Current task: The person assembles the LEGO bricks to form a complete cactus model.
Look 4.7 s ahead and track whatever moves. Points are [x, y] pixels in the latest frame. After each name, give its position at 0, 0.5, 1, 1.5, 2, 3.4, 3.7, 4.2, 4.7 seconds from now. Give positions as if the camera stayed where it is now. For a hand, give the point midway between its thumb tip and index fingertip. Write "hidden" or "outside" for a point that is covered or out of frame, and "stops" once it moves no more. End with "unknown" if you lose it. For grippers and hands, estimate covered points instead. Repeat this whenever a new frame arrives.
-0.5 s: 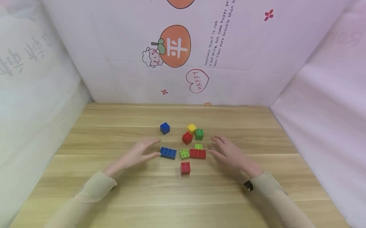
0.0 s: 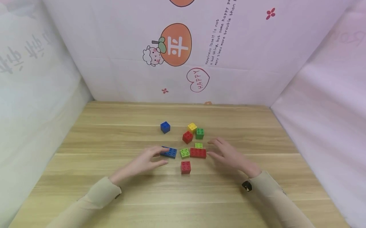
long red brick: [198, 153] [198, 153] [198, 153] [198, 153] [198, 153] [199, 153] [198, 154] [194, 157] [191, 160]
left hand: [172, 157] [180, 164] [185, 166] [187, 167] [188, 168] [185, 167] stops
right hand: [211, 149] [208, 151] [207, 152] [205, 154] [204, 155] [205, 155] [203, 156] [199, 158] [197, 162]

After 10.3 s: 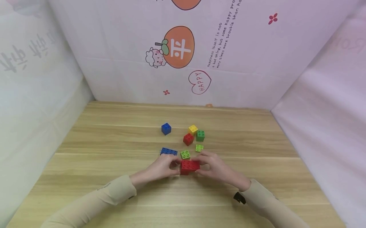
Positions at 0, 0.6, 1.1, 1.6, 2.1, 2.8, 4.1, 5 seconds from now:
left hand: [185, 168] [185, 154] [188, 152] [190, 156] [189, 155] [189, 151] [185, 153] [187, 157]

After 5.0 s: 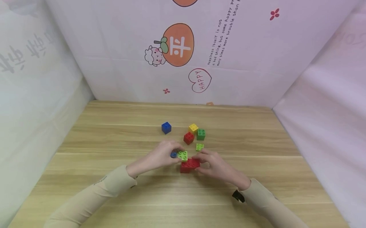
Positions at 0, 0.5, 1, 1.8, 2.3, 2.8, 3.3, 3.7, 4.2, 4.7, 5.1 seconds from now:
left hand: [187, 157] [190, 158] [191, 160] stops

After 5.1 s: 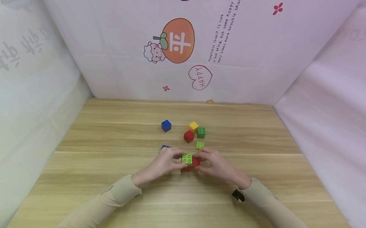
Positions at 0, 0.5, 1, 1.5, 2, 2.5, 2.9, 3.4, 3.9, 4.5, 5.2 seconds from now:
long blue brick: [165, 147] [165, 147] [165, 147] [165, 147] [165, 147] [165, 147] [165, 147] [165, 147] [171, 153] stops
left hand: [192, 160] [192, 160] [192, 160] [190, 159] [184, 154] [175, 148] [170, 147] [170, 149] stops

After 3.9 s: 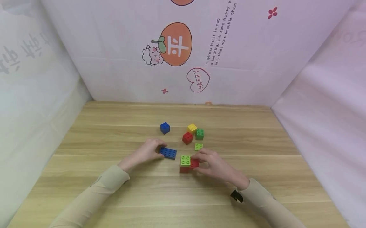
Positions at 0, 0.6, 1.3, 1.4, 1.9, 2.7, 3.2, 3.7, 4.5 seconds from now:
long blue brick: [168, 153] [168, 153] [168, 153] [169, 152] [169, 151] [172, 148] [173, 149] [175, 153] [177, 157]
left hand: [169, 152] [170, 152] [170, 152] [170, 152] [172, 150] [174, 148] [175, 149] [178, 153] [181, 156]

